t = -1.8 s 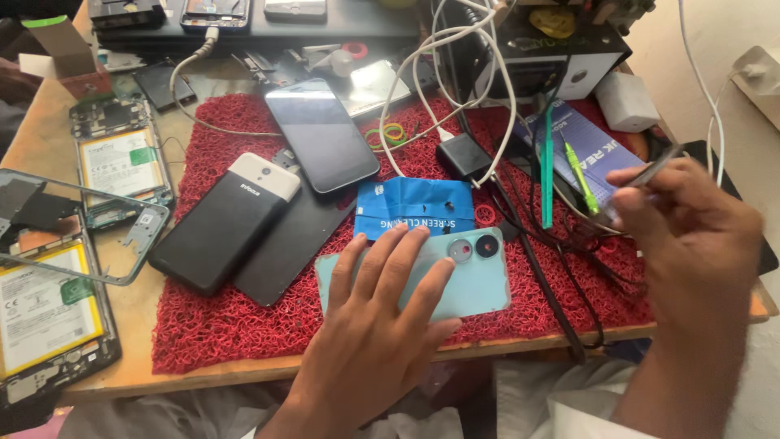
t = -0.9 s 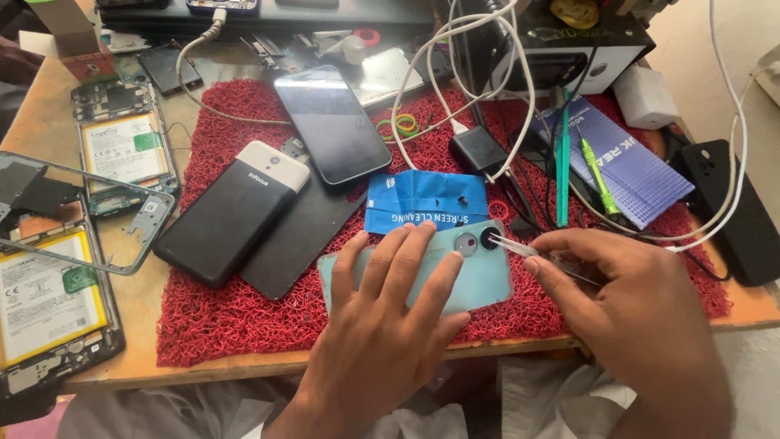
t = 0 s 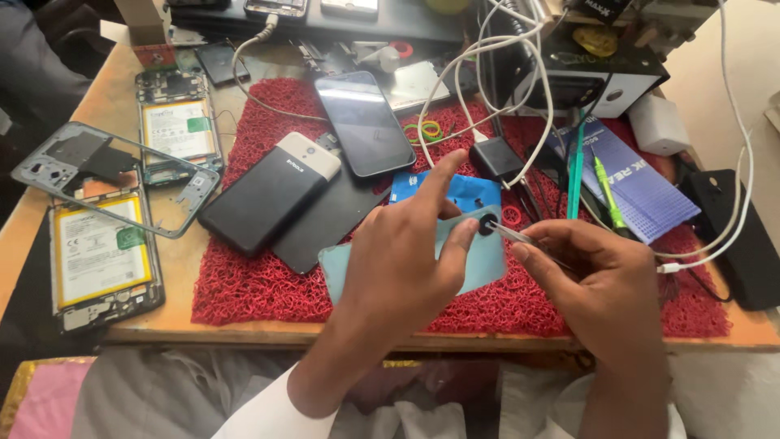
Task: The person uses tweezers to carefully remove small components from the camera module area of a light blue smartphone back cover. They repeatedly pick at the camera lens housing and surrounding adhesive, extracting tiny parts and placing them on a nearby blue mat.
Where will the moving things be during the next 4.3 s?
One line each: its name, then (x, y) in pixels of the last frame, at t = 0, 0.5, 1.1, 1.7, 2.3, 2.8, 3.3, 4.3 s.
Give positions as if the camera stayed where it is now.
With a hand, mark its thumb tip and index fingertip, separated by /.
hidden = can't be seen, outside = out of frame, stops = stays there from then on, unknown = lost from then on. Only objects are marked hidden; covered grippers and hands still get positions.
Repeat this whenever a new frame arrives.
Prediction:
metal tweezers: (534, 248) (519, 239) (513, 239) (498, 242) (486, 239) (483, 234) (482, 231) (487, 235)
left hand: (473, 224)/(462, 151) (460, 211)/(458, 158) (456, 213)/(456, 167) (452, 210)/(449, 164) (446, 205)/(443, 165) (444, 196)/(438, 153) (444, 196)/(442, 152) (455, 203)/(453, 153)
right hand: (521, 250)/(525, 235) (507, 239)/(508, 227) (504, 244)/(505, 227) (492, 247)/(498, 230) (479, 241)/(488, 231) (476, 233)/(484, 226) stops

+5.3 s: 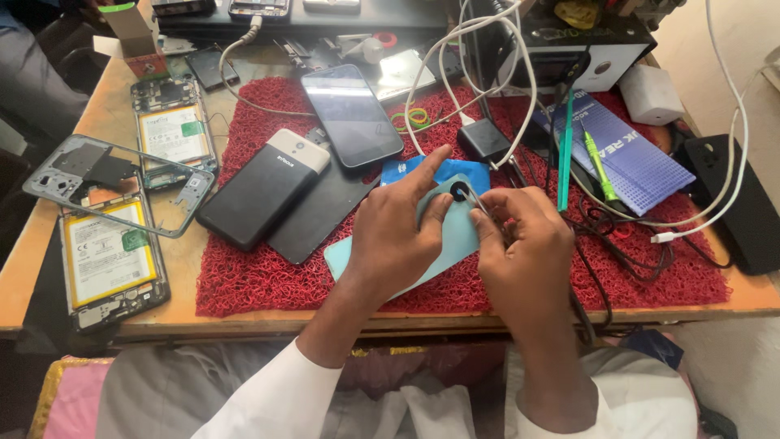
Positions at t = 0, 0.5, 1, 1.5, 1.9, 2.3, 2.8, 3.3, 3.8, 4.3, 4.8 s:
metal tweezers: (486, 217) (489, 219) (511, 213) (514, 211) (513, 213) (510, 214) (501, 211) stops
left hand: (446, 200)/(448, 142) (449, 203)/(445, 149) (451, 206)/(440, 148) (454, 206)/(448, 148) (453, 207)/(456, 152) (451, 204)/(457, 155) (450, 196)/(448, 153) (445, 193)/(444, 156) (447, 190)/(445, 150) (447, 191)/(442, 151) (448, 192)/(436, 147)
right hand: (475, 211)/(483, 202) (481, 223)/(490, 203) (509, 216)/(505, 194) (510, 214)/(506, 202) (506, 216)/(507, 196) (502, 215)/(502, 201) (492, 214)/(495, 198) (490, 212)/(494, 200) (489, 212)/(494, 199) (494, 210)/(497, 197) (499, 206)/(503, 192)

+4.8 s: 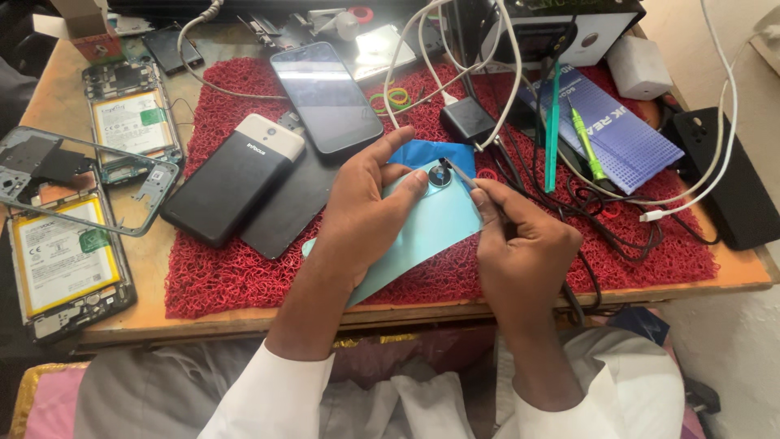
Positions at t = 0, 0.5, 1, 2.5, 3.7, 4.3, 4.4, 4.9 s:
light blue phone back cover: (394, 235) (391, 234) (379, 216) (392, 247) (390, 243) (393, 248) stops
metal tweezers: (480, 193) (494, 187) (485, 191) (494, 207) (509, 232) (500, 204) (499, 206) (498, 213)
left hand: (424, 177)/(411, 128) (418, 182)/(400, 126) (393, 156)/(380, 107) (431, 208)/(422, 129) (433, 198)/(426, 129) (434, 211)/(431, 140) stops
right hand: (478, 190)/(482, 174) (491, 186)/(495, 171) (475, 189)/(485, 170) (497, 206)/(492, 193) (508, 242)/(507, 222) (498, 210)/(502, 192) (501, 208)/(501, 190) (497, 219)/(492, 198)

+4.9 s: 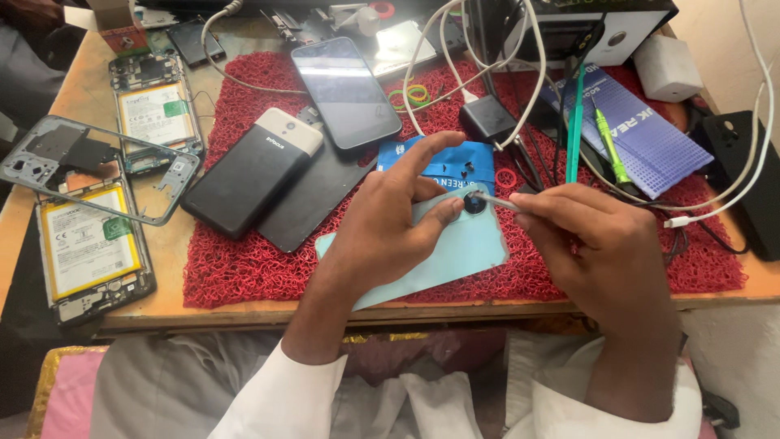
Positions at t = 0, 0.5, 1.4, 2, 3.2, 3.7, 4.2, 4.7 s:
metal tweezers: (524, 211) (525, 215) (522, 223) (520, 224) (509, 210) (504, 211) (500, 195) (524, 205)
left hand: (460, 208)/(461, 134) (463, 207)/(461, 136) (458, 208)/(459, 143) (456, 210)/(458, 145) (452, 195)/(449, 127) (446, 191)/(441, 126) (449, 192)/(441, 122) (444, 187)/(433, 120)
right hand: (522, 217)/(518, 195) (519, 220)/(521, 201) (514, 230)/(515, 211) (518, 226)/(508, 210) (512, 220)/(507, 192) (505, 226)/(510, 201) (498, 210)/(504, 190) (525, 209)/(520, 195)

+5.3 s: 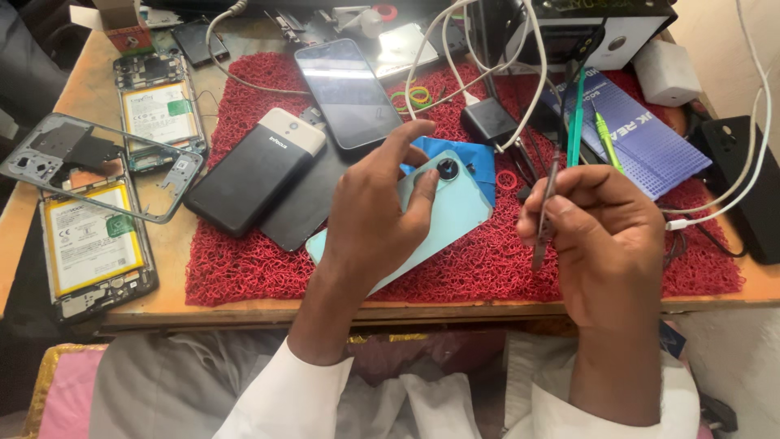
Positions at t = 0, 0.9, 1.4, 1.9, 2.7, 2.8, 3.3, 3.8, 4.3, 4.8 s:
light blue phone back cover: (401, 226) (401, 243) stops
metal tweezers: (546, 210) (505, 236) (494, 247) (473, 253) (513, 288) (516, 287) (515, 284) (513, 283) (523, 290) (496, 262)
left hand: (434, 175)/(430, 124) (485, 271)/(457, 183) (486, 277)/(433, 206) (457, 284)/(411, 208) (494, 311)/(463, 229) (498, 310)/(467, 227) (494, 309)/(459, 228) (489, 308)/(452, 227) (499, 319)/(460, 232) (476, 298)/(431, 218)
right hand: (557, 201)/(557, 187) (540, 218)/(518, 206) (523, 240)/(506, 228) (510, 228)/(487, 227) (570, 252)/(538, 270) (574, 251)/(541, 270) (572, 245)/(532, 268) (561, 252)/(515, 284) (583, 249)/(537, 280) (564, 225)/(501, 199)

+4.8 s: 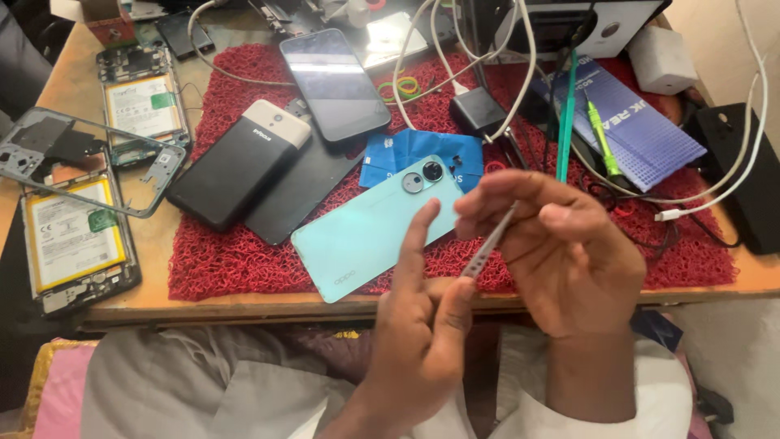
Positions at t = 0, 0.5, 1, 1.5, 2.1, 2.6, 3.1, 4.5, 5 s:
metal tweezers: (485, 250) (501, 268) (505, 281) (514, 296) (505, 284) (498, 250) (500, 253) (493, 261) (497, 255)
left hand: (465, 286)/(420, 206) (464, 285)/(467, 215) (462, 295)/(491, 236) (472, 308)/(503, 258) (471, 295)/(499, 241) (477, 284)/(516, 263) (474, 296)/(473, 263) (449, 278)/(490, 327) (476, 293)/(463, 302)
right hand: (551, 210)/(489, 185) (548, 239)/(511, 259) (563, 243)/(527, 269) (589, 252)/(551, 279) (608, 181)/(571, 199) (541, 217)/(519, 200) (555, 217)/(535, 210) (551, 212)/(530, 198) (560, 222)/(547, 208)

